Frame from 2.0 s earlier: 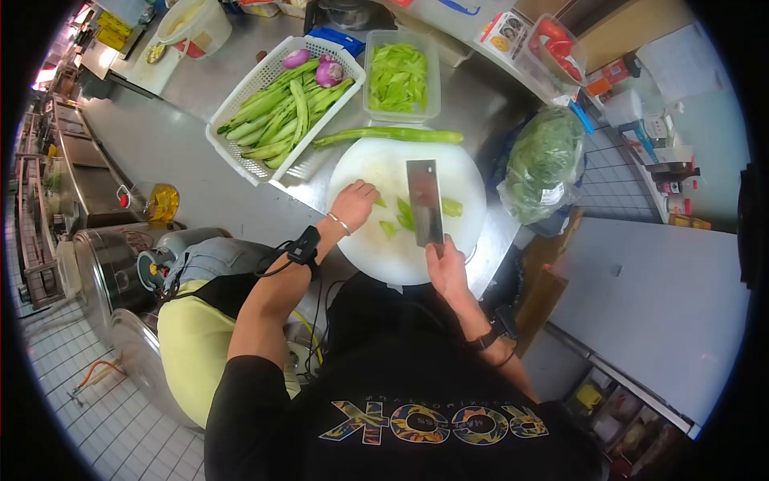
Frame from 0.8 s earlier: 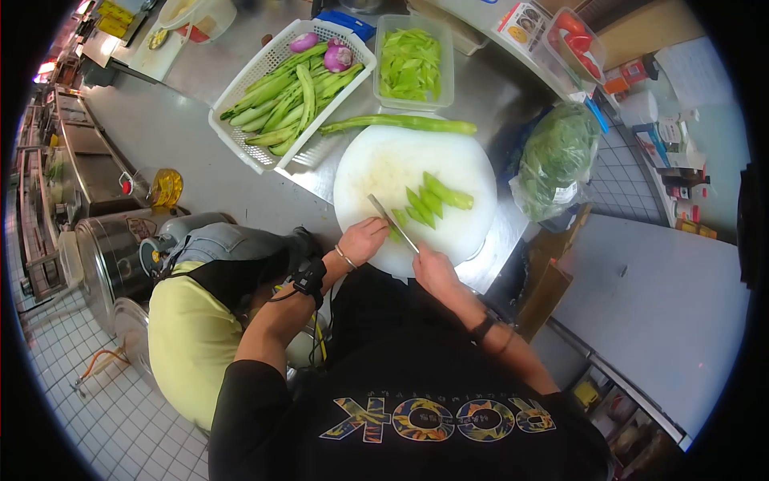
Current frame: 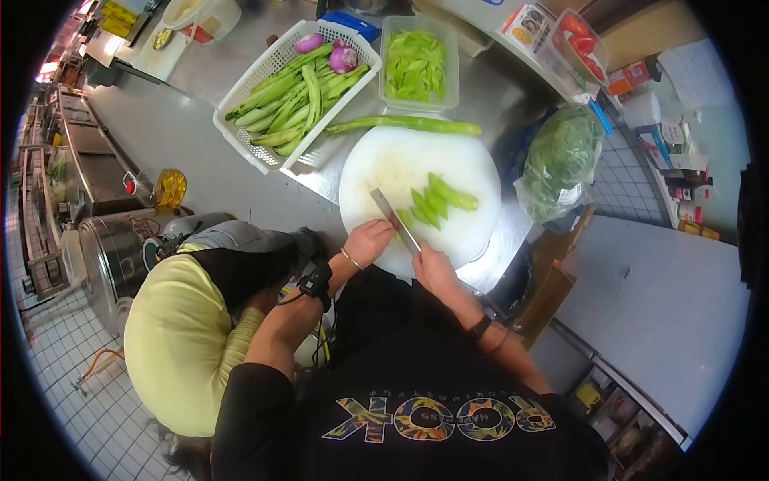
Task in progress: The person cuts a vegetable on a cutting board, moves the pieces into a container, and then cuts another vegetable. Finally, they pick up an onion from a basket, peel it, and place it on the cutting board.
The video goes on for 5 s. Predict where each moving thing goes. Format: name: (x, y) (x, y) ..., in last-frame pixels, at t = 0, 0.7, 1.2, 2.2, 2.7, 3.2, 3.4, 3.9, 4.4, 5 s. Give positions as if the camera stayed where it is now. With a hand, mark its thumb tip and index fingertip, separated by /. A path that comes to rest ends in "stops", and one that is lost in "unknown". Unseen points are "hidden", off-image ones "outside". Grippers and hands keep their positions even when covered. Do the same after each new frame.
steel cleaver: (395, 221) (466, 201) (470, 203) (409, 215) (402, 219) (404, 224) (405, 225) (405, 225) (409, 230) (423, 215)
green vegetable chunk: (421, 215) (421, 215) (425, 214) (403, 233) (402, 233) hidden hidden hidden hidden hidden
left hand: (388, 239)/(392, 234) (415, 203)/(425, 194) (417, 224)/(422, 218) (393, 243)/(401, 234) (393, 239)/(400, 231) (394, 241)/(397, 236) (394, 239)/(393, 236) (396, 241)/(392, 240) (394, 243)/(394, 239) (394, 226)/(394, 219)
right hand: (417, 254)/(420, 253) (465, 242)/(469, 238) (465, 244)/(469, 240) (425, 250)/(431, 248) (425, 255)/(428, 248) (418, 260)/(422, 253) (419, 257)/(423, 248) (419, 259)/(424, 249) (425, 264)/(430, 257) (432, 251)/(432, 247)

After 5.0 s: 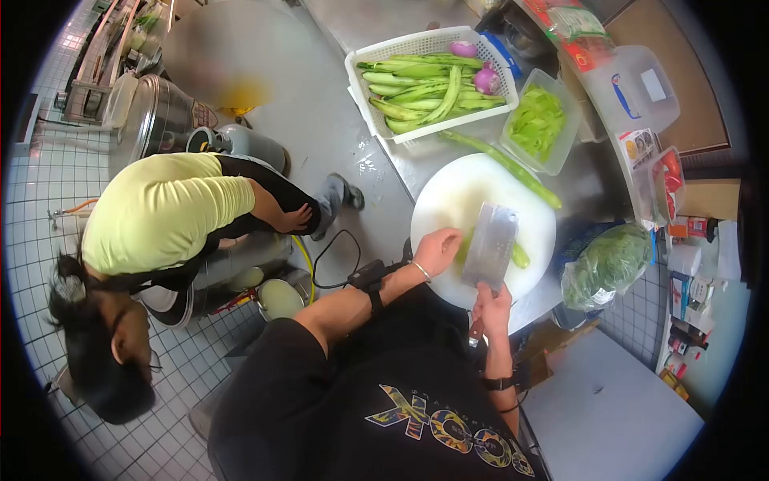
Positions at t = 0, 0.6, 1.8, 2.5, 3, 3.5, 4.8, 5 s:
steel cleaver: (490, 250) (479, 258) (497, 287) (472, 272) (476, 271) (488, 253) (481, 248) (476, 247)
pile of thin green vegetable slices: (464, 250) hidden (479, 240) (469, 245) (466, 251) (483, 229) hidden hidden
left hand: (460, 245)/(461, 240) (458, 223)/(479, 230) (468, 270)/(476, 249) (475, 259)/(472, 231) (472, 259)/(469, 230) (497, 244)/(502, 222) (459, 245)/(470, 241) (460, 243)/(469, 240)
right hand: (481, 284)/(482, 281) (478, 286)/(479, 290) (493, 316)/(493, 317) (465, 296)/(464, 302) (464, 295)/(463, 302) (469, 283)/(468, 288) (486, 288)/(488, 289) (480, 285)/(483, 285)

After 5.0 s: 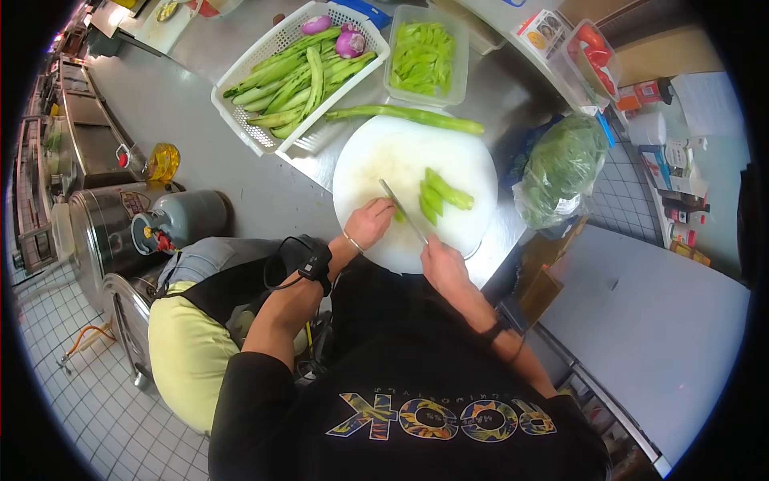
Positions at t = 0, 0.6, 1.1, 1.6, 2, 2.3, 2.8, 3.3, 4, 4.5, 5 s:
steel cleaver: (405, 213) (398, 206) (426, 192) (459, 193) (402, 206) (411, 204) (398, 207) (395, 208) (424, 195) (464, 193) (413, 200)
green vegetable chunk: (428, 209) (428, 209) (427, 207) (426, 206) (384, 216) (393, 214) (393, 216) (393, 217) hidden hidden hidden
green vegetable chunk: (433, 198) (433, 198) (433, 198) (433, 198) (433, 198) (433, 198) (433, 198) (433, 198) (418, 195) (407, 193) (398, 222)
left hand: (387, 216)/(394, 210) (387, 218)/(393, 213) (389, 218)/(396, 213) (411, 226)/(424, 217) (376, 219)/(382, 209) (385, 226)/(393, 217) (387, 226)/(392, 220) (386, 223)/(391, 217) (392, 220)/(401, 213) (402, 200)/(404, 189) (392, 227)/(397, 216)
right hand: (426, 248)/(430, 247) (420, 240)/(423, 237) (437, 232)/(443, 232) (460, 233)/(465, 231) (418, 239)/(424, 238) (428, 238)/(431, 237) (422, 241)/(426, 239) (418, 242)/(423, 239) (434, 233)/(440, 232) (461, 234)/(467, 233) (427, 234)/(432, 233)

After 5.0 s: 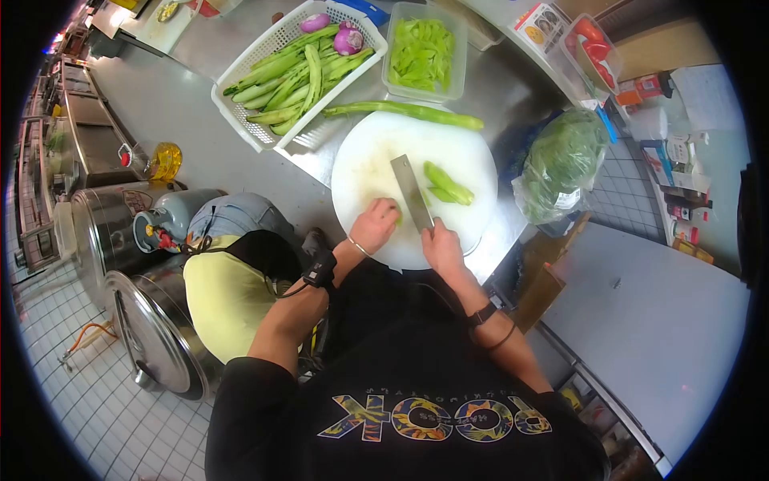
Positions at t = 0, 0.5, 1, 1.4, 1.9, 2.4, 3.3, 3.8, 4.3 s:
steel cleaver: (412, 195) (408, 204) (410, 204) (405, 204) (476, 193) (409, 203) (412, 198) (415, 207) (413, 209)
green vegetable chunk: (434, 174) (434, 174) (434, 174) (434, 174) (438, 179) (374, 183) (412, 218) stops
left hand: (391, 222)/(396, 211) (395, 226)/(404, 217) (394, 223)/(400, 215) (394, 220)/(400, 214) (423, 185)/(432, 178) (367, 191)/(372, 176) (401, 226)/(411, 217) stops
right hand: (426, 229)/(431, 229) (428, 241)/(431, 240) (423, 242)/(428, 238) (422, 241)/(428, 237) (466, 237)/(472, 234) (419, 240)/(424, 238) (429, 235)/(433, 231) (434, 248)/(437, 246) (427, 244)/(433, 241)

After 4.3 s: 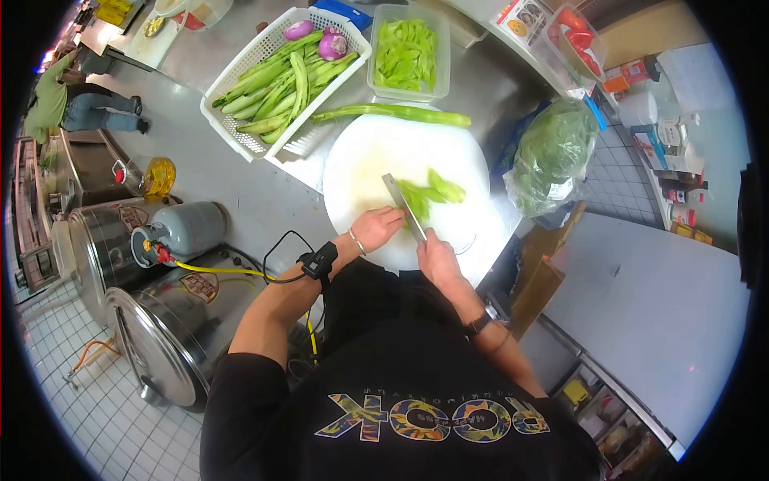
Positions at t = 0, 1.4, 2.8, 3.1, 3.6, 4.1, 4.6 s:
steel cleaver: (405, 209) (473, 193) (405, 201) (402, 200) (398, 201) (456, 194) (439, 208)
green vegetable chunk: (437, 195) (433, 187) (399, 207) (397, 207) (397, 208) hidden hidden
green vegetable chunk: (439, 182) (439, 182) (439, 182) (439, 182) (439, 182) (409, 182) (377, 182)
left hand: (394, 229)/(401, 222) (423, 204)/(431, 192) (387, 219)/(397, 212) (387, 220)/(394, 213) (387, 218)/(394, 212) (417, 188)/(426, 180) (377, 191)/(369, 179)
right hand: (422, 243)/(427, 240) (468, 235)/(474, 228) (421, 236)/(427, 233) (418, 241)/(423, 238) (415, 237)/(421, 236) (447, 237)/(454, 235) (448, 245)/(449, 240)

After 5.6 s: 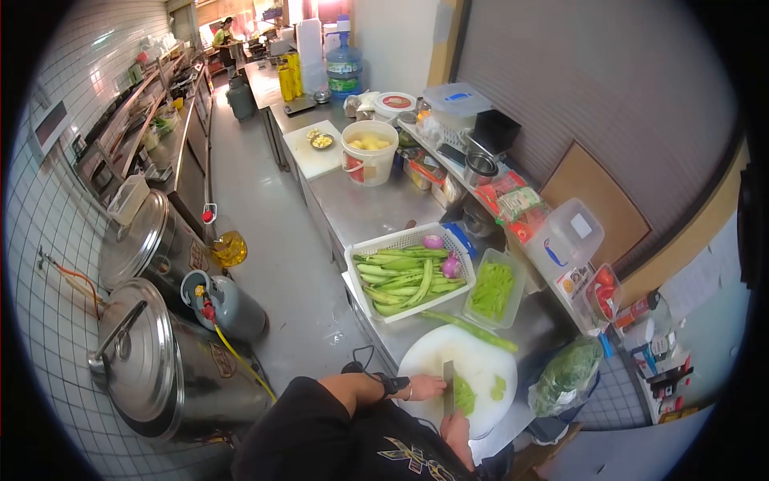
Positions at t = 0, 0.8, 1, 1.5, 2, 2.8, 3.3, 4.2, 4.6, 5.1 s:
steel cleaver: (449, 390) (452, 385) (453, 385) (481, 397) (484, 413) (456, 389) (447, 388) (447, 385) (514, 426) (471, 381)
green vegetable chunk: (499, 385) (499, 385) (499, 385) (499, 385) (483, 351) (445, 392) (443, 390) (442, 389) hidden hidden
green vegetable end piece: (496, 394) (496, 394) (496, 394) (496, 394) (496, 394) (496, 394) (496, 394) (496, 394) (498, 397) (417, 351)
left hand: (434, 396)/(439, 393) (439, 391)/(441, 389) (437, 390)/(441, 390) (467, 368)/(471, 367) (477, 352)/(483, 349) (433, 398)/(440, 395) (432, 396)/(438, 395) (433, 393)/(437, 393) (497, 397)/(506, 391) (424, 362)/(426, 348)
right hand: (449, 416)/(454, 417) (447, 413)/(452, 413) (448, 413)/(452, 413) (467, 421)/(468, 424) (473, 435)/(474, 437) (453, 415)/(456, 415) (443, 414)/(447, 413) (442, 410)/(448, 411) (489, 445)/(490, 447) (460, 406)/(462, 406)

